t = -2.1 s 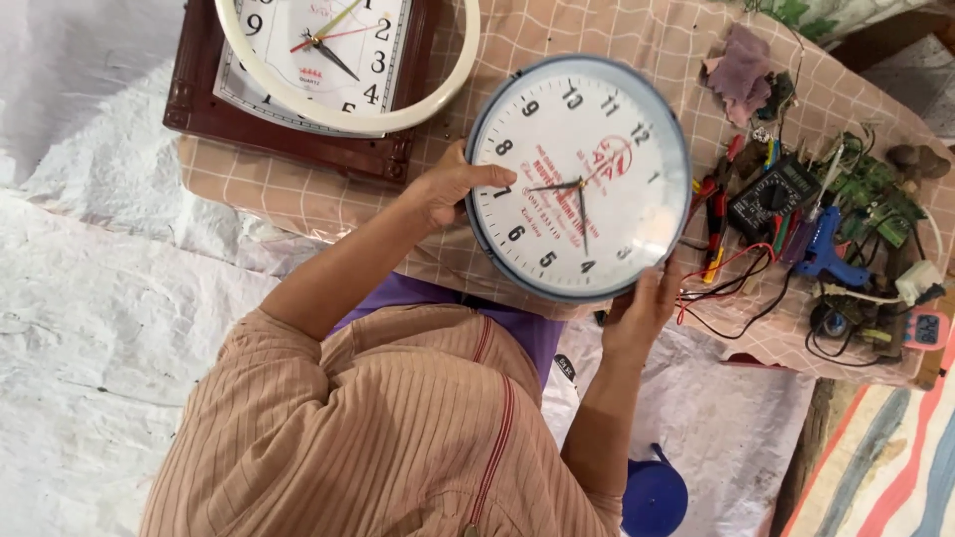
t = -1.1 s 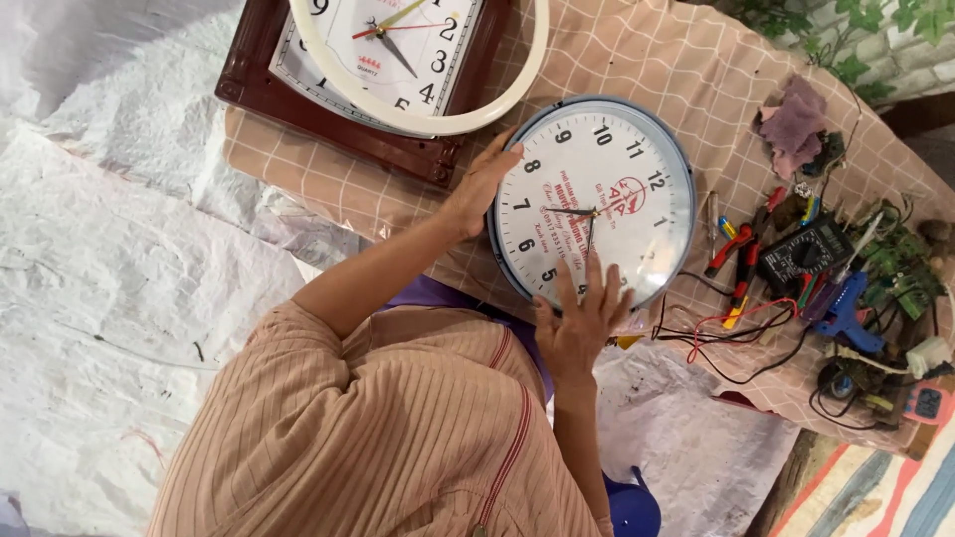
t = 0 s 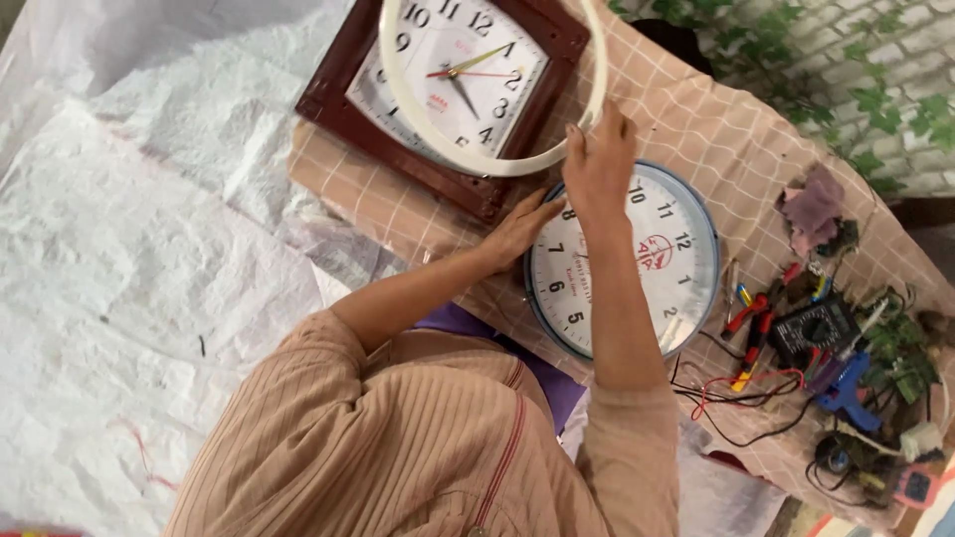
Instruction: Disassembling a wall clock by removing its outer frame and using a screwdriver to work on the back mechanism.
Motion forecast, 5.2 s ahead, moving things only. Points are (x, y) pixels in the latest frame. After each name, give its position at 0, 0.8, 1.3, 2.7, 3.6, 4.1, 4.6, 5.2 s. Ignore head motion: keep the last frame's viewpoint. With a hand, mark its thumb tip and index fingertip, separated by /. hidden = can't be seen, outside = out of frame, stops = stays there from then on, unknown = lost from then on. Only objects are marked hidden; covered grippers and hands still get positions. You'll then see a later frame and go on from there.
cream clock frame ring: (492, 63) (567, 59) (654, 265) (635, 260) (635, 259) (639, 264) (637, 269) (638, 277)
left hand: (561, 195)/(544, 186) (558, 192)/(547, 185) (547, 183)/(569, 189) (573, 190)/(582, 190) (581, 212)/(580, 193) (583, 220)/(580, 202) (577, 223)/(563, 187) (581, 224)/(568, 174)
right hand: (572, 130)/(601, 100) (624, 129)/(652, 111) (703, 351)/(736, 335) (703, 332)/(730, 317) (707, 330)/(721, 314) (682, 351)/(683, 346) (690, 371)/(679, 357) (653, 368)/(675, 348)

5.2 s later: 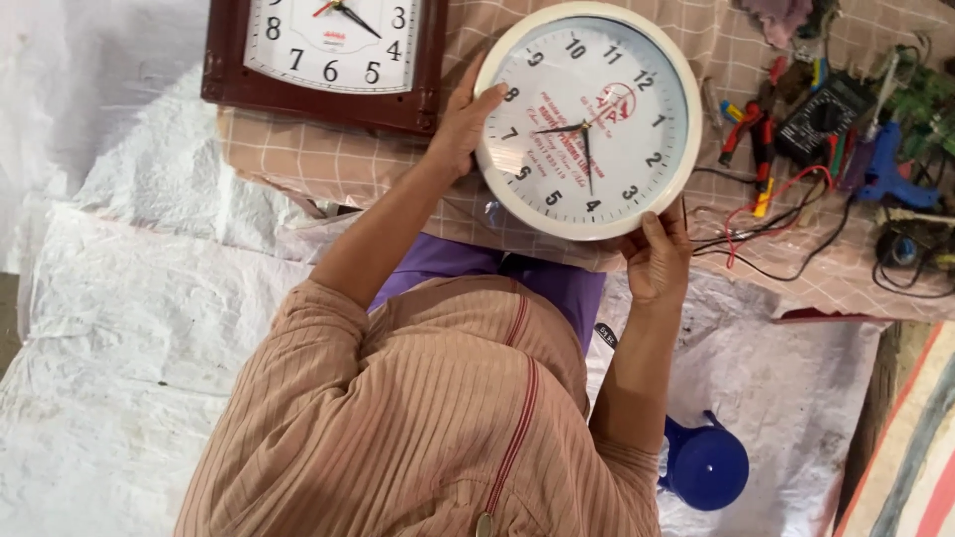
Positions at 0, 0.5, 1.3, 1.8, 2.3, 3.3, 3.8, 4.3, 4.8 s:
round wall clock with black back: (586, 124) (585, 121) (584, 122) (584, 122) (606, 117) (606, 150) (584, 177) (565, 185) (561, 189)
cream clock frame ring: (588, 121) (586, 118) (585, 119) (585, 121) (607, 114) (607, 146) (585, 173) (565, 183) (561, 187)
left hand: (507, 88)/(483, 51) (506, 87)/(480, 46) (509, 89)/(502, 73) (509, 98)/(505, 81) (525, 91)/(518, 64) (560, 63)/(561, 66) (582, 66)/(561, 96) (550, 102)/(540, 107) (538, 119)/(531, 115)
right hand: (644, 213)/(664, 186) (639, 205)/(682, 190) (637, 205)/(673, 187) (653, 190)/(657, 176) (656, 189)/(662, 175) (671, 205)/(680, 185) (664, 204)/(666, 189) (690, 202)/(657, 186) (675, 208)/(645, 208)

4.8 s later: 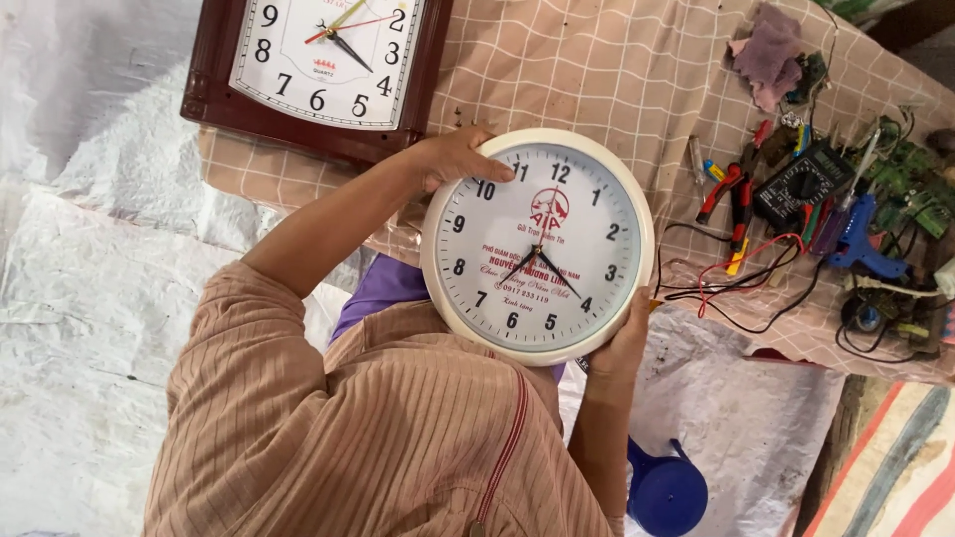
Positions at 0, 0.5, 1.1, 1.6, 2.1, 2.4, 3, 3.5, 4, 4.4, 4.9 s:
round wall clock with black back: (537, 248) (561, 220) (578, 201) (598, 190) (592, 194) (572, 221) (602, 255) (629, 181) (615, 165) (579, 155) (564, 175)
cream clock frame ring: (537, 246) (561, 218) (578, 201) (598, 189) (592, 193) (571, 221) (616, 254) (704, 112) (691, 64) hidden hidden
left hand: (518, 182)/(513, 172) (537, 100)/(545, 149) (547, 81)/(561, 130) (513, 105)/(547, 49) (518, 123)/(534, 78) (514, 169)/(513, 184) (545, 189)/(553, 144) (574, 146)/(561, 91) (563, 128)/(535, 79) (551, 101)/(541, 80) (531, 121)/(506, 105)
right hand: (646, 279)/(618, 271) (678, 235)/(641, 241) (668, 221)/(662, 217) (677, 225)/(666, 209) (668, 221)/(652, 200) (650, 221)/(623, 203) (604, 251)/(599, 212) (632, 261)/(591, 250) (637, 261)/(584, 250) (651, 255)/(582, 267) (650, 234)/(615, 278)

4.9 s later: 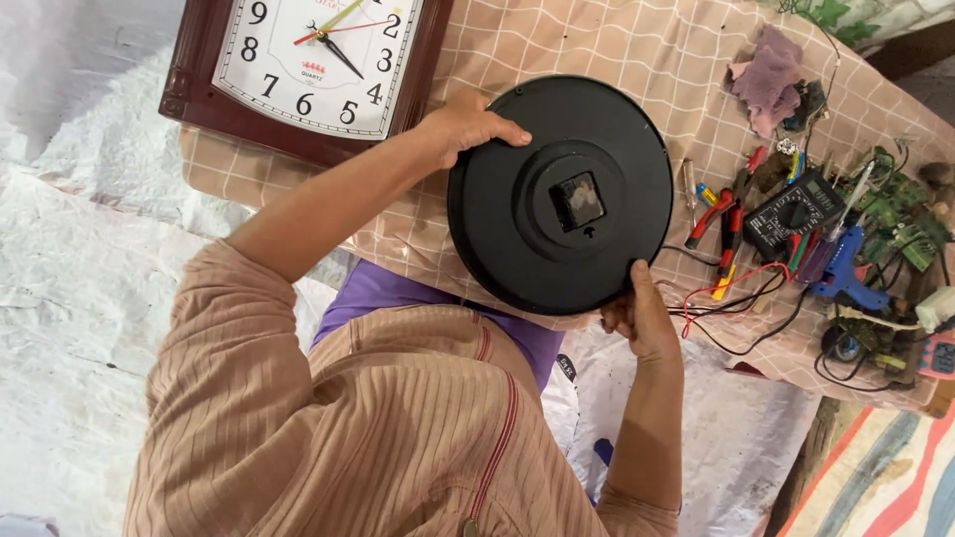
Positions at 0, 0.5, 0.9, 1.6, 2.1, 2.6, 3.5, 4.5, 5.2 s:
round wall clock with black back: (561, 195) (566, 193) (561, 195) (551, 198) (542, 204) (547, 206) (531, 201) (531, 202) (539, 199)
left hand: (530, 142)/(506, 121) (534, 153)/(495, 125) (524, 147)/(482, 120) (504, 165)/(465, 130) (506, 174)/(471, 140) (504, 176)/(499, 152) (500, 171)/(488, 141) (502, 172)/(487, 146) (511, 170)/(498, 140)
right hand: (644, 258)/(606, 299) (651, 250)/(630, 283) (638, 246)/(625, 288) (638, 250)/(644, 282) (548, 179)/(555, 179) (457, 127)/(462, 120) (501, 119)/(494, 115) (501, 118)/(494, 115) (486, 100)/(491, 96)

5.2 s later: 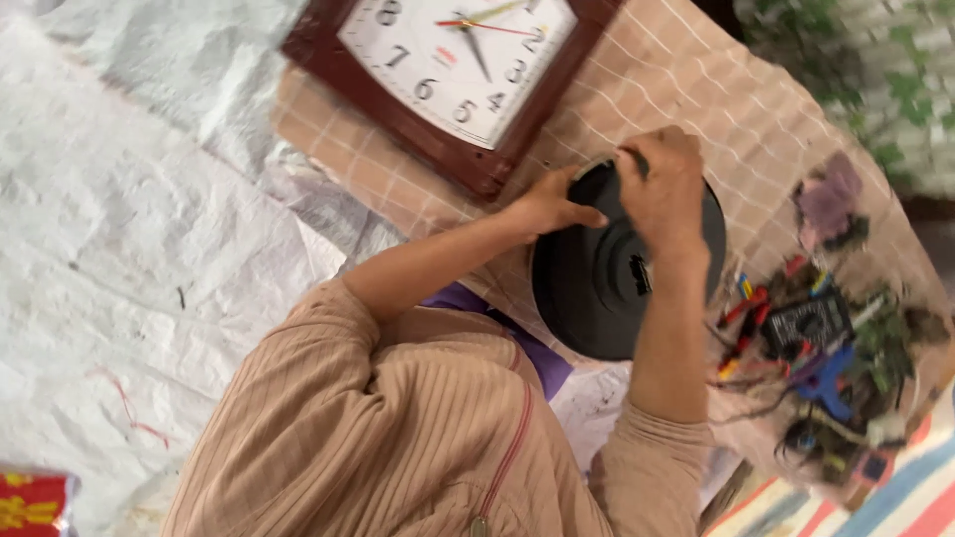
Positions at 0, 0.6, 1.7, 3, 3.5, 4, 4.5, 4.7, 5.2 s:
round wall clock with black back: (627, 258) (647, 274) (647, 268) (634, 262) stops
purple-handled screwdriver: (828, 351) (828, 351) (828, 351) (840, 354) (844, 368) (888, 396) (828, 308) (747, 246) (686, 192)
left hand: (611, 224)/(601, 188) (627, 241)/(587, 180) (624, 237)/(600, 189) (609, 224)/(575, 170) (614, 226)/(584, 174) (612, 225)/(575, 168) (611, 225)/(582, 177) (611, 225)/(587, 177) (609, 227)/(600, 184)
right hand: (617, 154)/(623, 152) (750, 402)/(755, 398) (746, 346)/(761, 343) (837, 387)/(841, 385) (844, 411)/(829, 401) (881, 440)/(888, 429) (910, 367)/(896, 337) (808, 273)/(806, 256) (719, 192)/(730, 181)

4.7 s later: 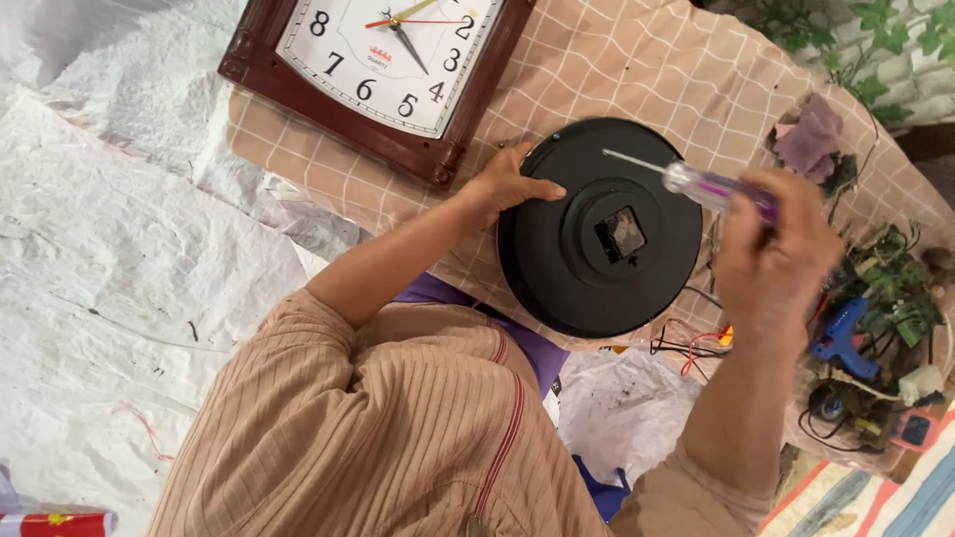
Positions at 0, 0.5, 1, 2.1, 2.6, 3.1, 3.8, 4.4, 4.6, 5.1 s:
purple-handled screwdriver: (694, 183) (615, 133) (600, 127) stops
left hand: (562, 188)/(540, 147) (561, 190)/(553, 153) (572, 194)/(534, 142) (573, 197)/(546, 147) (571, 193)/(556, 152) (564, 190)/(540, 146) (563, 189)/(541, 146) (565, 190)/(537, 145) (566, 189)/(563, 157) (564, 189)/(559, 155)
right hand: (755, 197)/(750, 180) (644, 126)/(656, 114) (620, 117)/(632, 107) (616, 120)/(628, 113) (614, 117)/(626, 109) (622, 115)/(630, 105) (628, 107)/(642, 108) (640, 139)/(642, 102) (630, 131)/(628, 104) (629, 130)/(635, 105)

